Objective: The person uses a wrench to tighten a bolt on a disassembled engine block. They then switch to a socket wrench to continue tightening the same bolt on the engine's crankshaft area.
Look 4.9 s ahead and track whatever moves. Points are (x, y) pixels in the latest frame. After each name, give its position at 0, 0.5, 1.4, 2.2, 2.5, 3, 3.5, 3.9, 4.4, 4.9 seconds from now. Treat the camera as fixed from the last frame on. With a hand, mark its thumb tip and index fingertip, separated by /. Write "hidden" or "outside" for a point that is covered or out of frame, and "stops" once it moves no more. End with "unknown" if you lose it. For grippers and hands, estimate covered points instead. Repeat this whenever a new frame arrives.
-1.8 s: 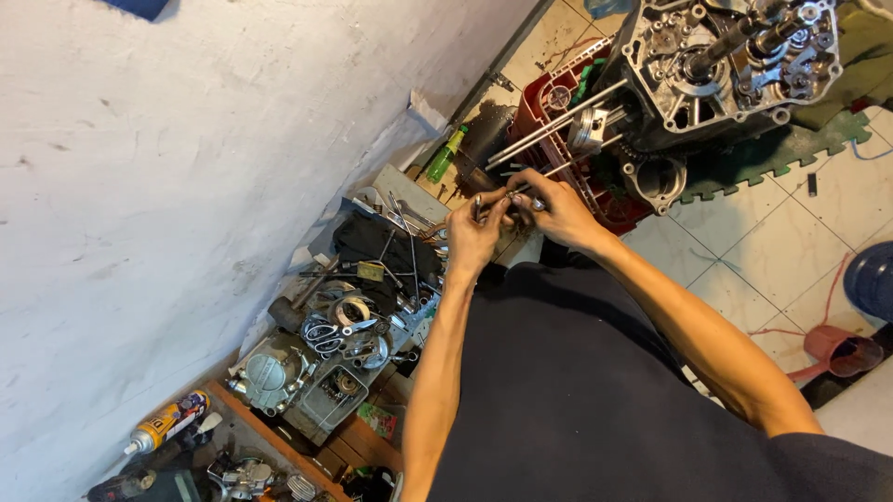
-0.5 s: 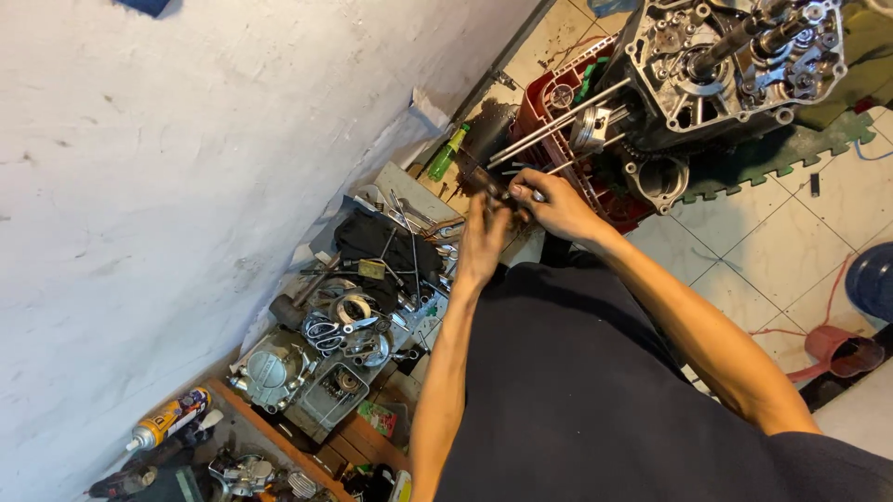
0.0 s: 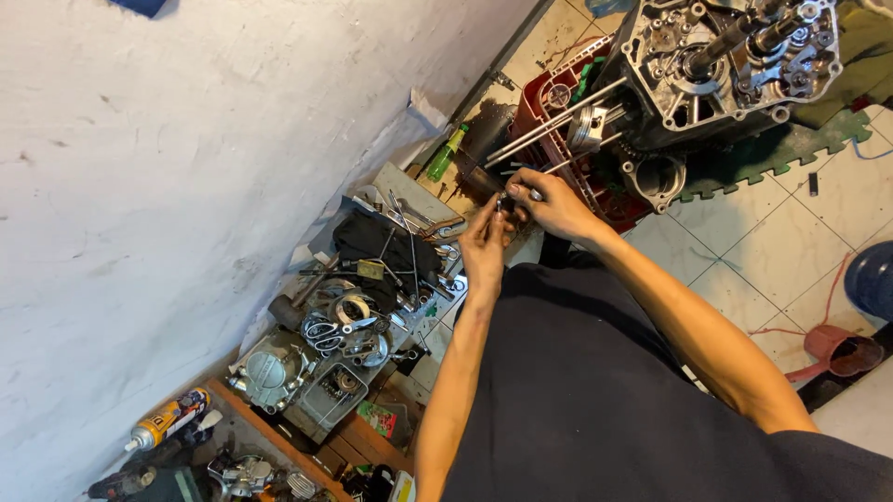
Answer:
larger steel combination wrench: (532, 198) (531, 200) (566, 211) (535, 200) (533, 202) (525, 191) (501, 159) (570, 205) (621, 270) (550, 229)
slim steel combination wrench: (500, 218) (503, 219) (515, 234) (516, 237) (514, 237) (497, 222) stops
left hand: (501, 218)/(497, 198) (503, 212)/(500, 193) (508, 204)/(510, 188) (508, 202)/(514, 189) (508, 204)/(515, 191) (505, 206)/(507, 189) (504, 209)/(499, 190) (507, 208)/(507, 191) stops
right hand: (508, 190)/(509, 197) (510, 191)/(509, 197) (582, 195)/(578, 202) (553, 208)/(550, 208) (556, 222)/(551, 220) (531, 188)/(531, 192) (487, 128)/(496, 148) (565, 196)/(562, 209) (635, 255)/(638, 268) (549, 232)/(551, 242)

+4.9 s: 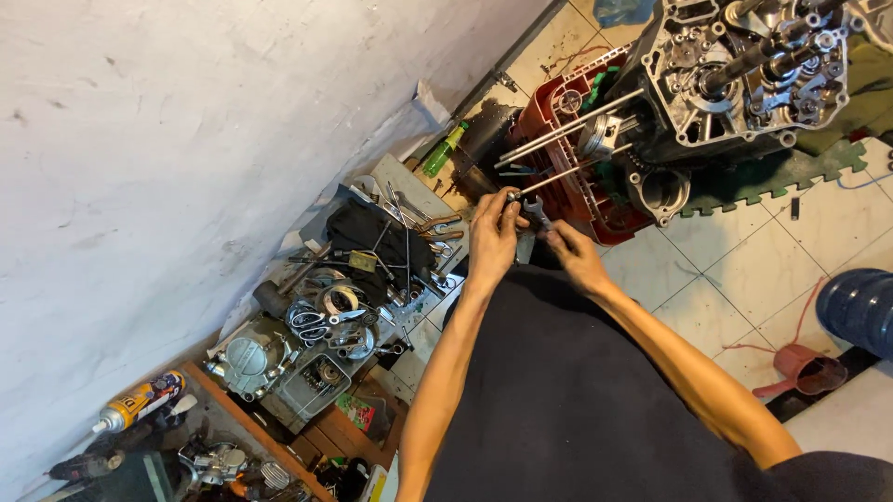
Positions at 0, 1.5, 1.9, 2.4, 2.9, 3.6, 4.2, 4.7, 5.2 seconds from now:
larger steel combination wrench: (551, 230) (531, 231) (524, 230) (528, 226) (530, 226) (533, 230) (540, 227) (535, 229) (533, 221)
slim steel combination wrench: (502, 218) (503, 216) (504, 213) (511, 208) (512, 213) (515, 217) (533, 238) (526, 246) (521, 224)
left hand: (517, 202)/(517, 190) (517, 205)/(514, 184) (510, 203)/(511, 187) (522, 204)/(522, 185) (524, 204)/(522, 190) (515, 201)/(521, 192) (517, 198)/(527, 191) (523, 219)/(525, 202) (525, 221)/(509, 197)
right hand: (550, 234)/(551, 244) (529, 240)/(522, 208) (519, 239)/(518, 207) (522, 226)/(524, 234) (523, 226)/(522, 238) (519, 227)/(529, 241) (534, 235)/(532, 250) (535, 232)/(527, 201) (539, 234)/(525, 203)

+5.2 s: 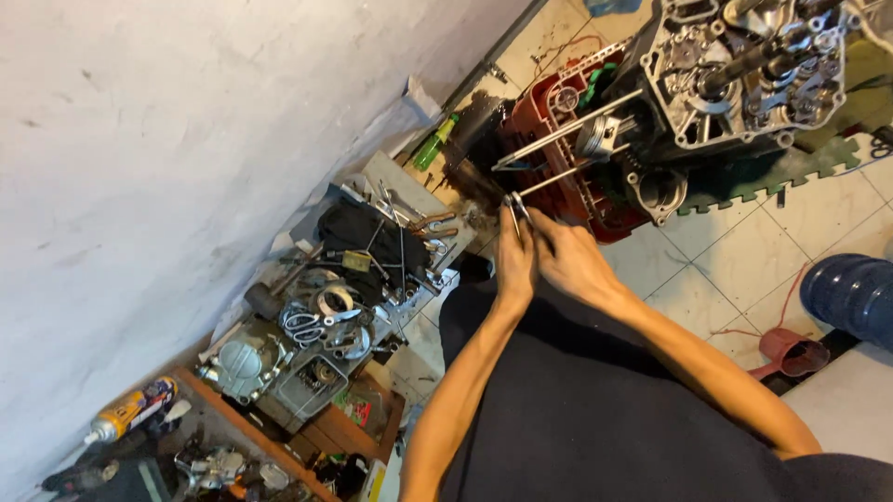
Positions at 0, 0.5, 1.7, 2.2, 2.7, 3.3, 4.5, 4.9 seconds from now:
larger steel combination wrench: (533, 227) (536, 231) (549, 243) (550, 240) (548, 237) (545, 228) (544, 237) (541, 235)
left hand: (523, 226)/(507, 201) (530, 227)/(518, 202) (555, 235)/(522, 193) (557, 236)/(508, 188) (559, 234)/(511, 186) (555, 234)/(511, 184) (517, 215)/(530, 235) (536, 219)/(529, 229)
right hand: (540, 241)/(526, 209) (543, 244)/(534, 215) (550, 234)/(546, 245) (551, 234)/(545, 247) (552, 231)/(548, 245) (548, 229)/(537, 238) (540, 264)/(542, 281) (537, 258)/(544, 282)

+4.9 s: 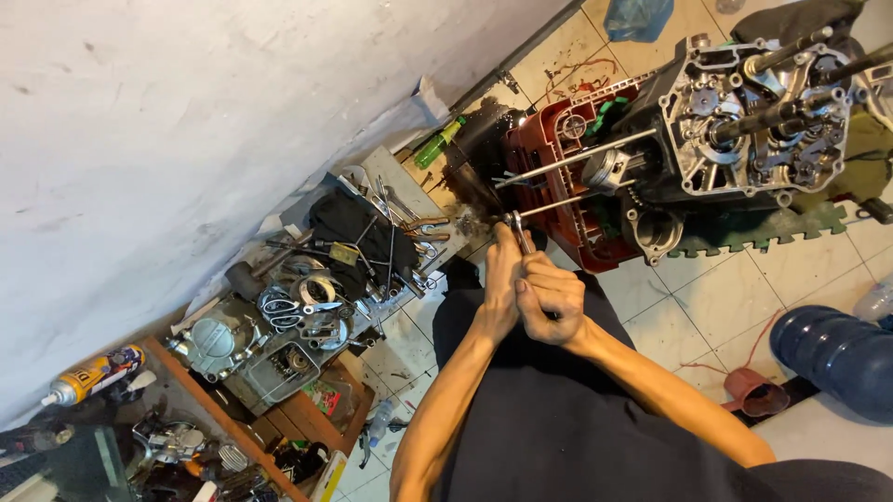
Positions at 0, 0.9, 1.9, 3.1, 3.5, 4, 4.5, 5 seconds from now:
larger steel combination wrench: (529, 255) (583, 274) (564, 278) (524, 255) (521, 257) (521, 261) (504, 243) (509, 242)
slim steel combination wrench: (518, 241) (507, 263) (512, 263) (512, 265) (509, 266) (497, 252) (499, 242) (501, 246)
left hand: (527, 235)/(518, 244) (517, 221)/(517, 219) (503, 215)/(507, 193) (507, 223)/(506, 206) (501, 217)/(507, 216) (494, 210)/(497, 221) (513, 234)/(499, 214) (508, 235)/(499, 211)
right hand: (522, 278)/(526, 302) (627, 239)/(627, 261) (574, 292)/(565, 285) (525, 253)/(521, 271) (528, 257)/(517, 270) (520, 251)/(516, 275) (492, 260)/(502, 232) (496, 244)/(494, 237)

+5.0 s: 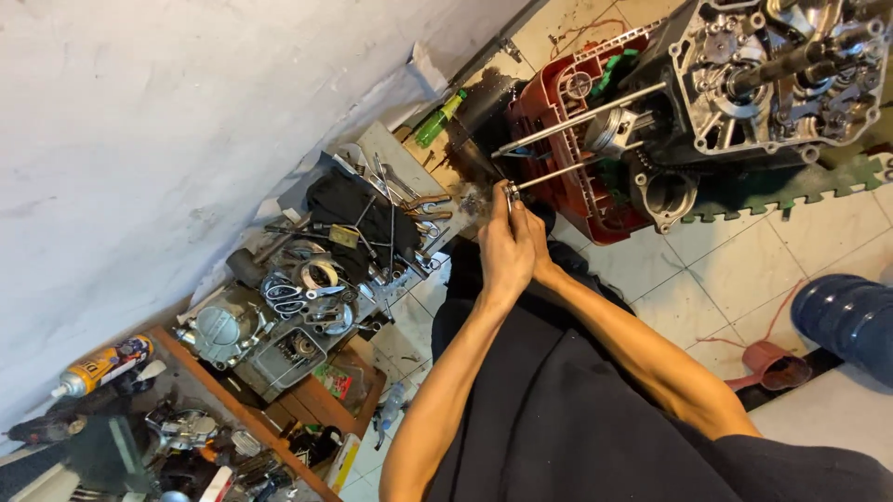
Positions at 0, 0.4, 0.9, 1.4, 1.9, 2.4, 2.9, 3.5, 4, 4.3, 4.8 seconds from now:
larger steel combination wrench: (519, 212) (529, 236) (536, 218) (533, 223) (538, 222) (542, 222) (565, 230) (542, 184) (524, 188) (533, 199) (542, 200)
slim steel combination wrench: (509, 213) (510, 234) (508, 216) (509, 215) (513, 209) (504, 211) (490, 214) (485, 231) stops
left hand: (515, 201)/(506, 176) (512, 196)/(509, 183) (514, 191)/(513, 178) (514, 190)/(514, 177) (517, 191)/(517, 182) (511, 184)/(509, 187) (512, 189)/(506, 176) (500, 183)/(503, 192) stops
right hand: (506, 215)/(503, 208) (531, 251)/(529, 217) (545, 243)/(540, 200) (535, 241)/(538, 222) (509, 244)/(522, 222) (539, 230)/(542, 231) (553, 229)/(556, 231) (521, 202)/(517, 186) (519, 199)/(516, 170) (514, 206)/(518, 181) (517, 205)/(521, 189)

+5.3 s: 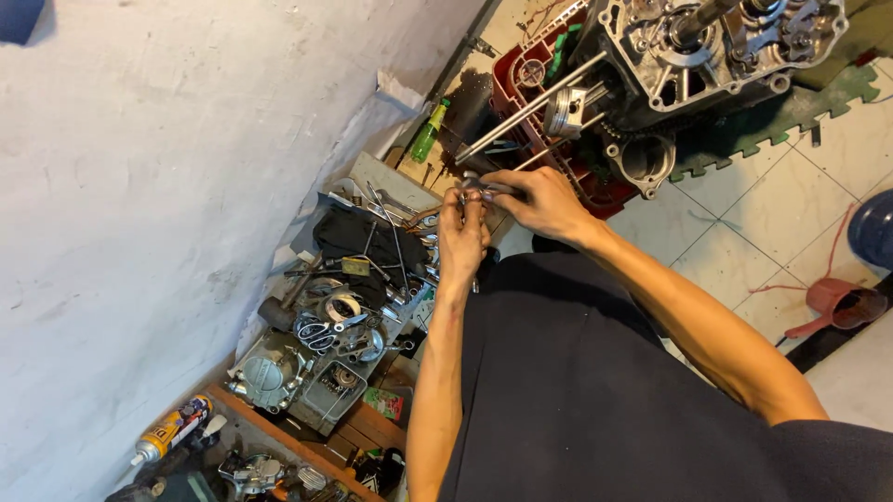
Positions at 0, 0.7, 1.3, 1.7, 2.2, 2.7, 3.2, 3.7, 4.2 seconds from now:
larger steel combination wrench: (502, 190) (518, 182) (514, 178) (515, 176) (531, 175) (513, 185) stops
right hand: (495, 199)/(486, 170) (489, 202)/(480, 179) (498, 195)/(490, 181) (494, 198)/(487, 179) (510, 200)/(507, 183) (494, 200)/(488, 172) stops

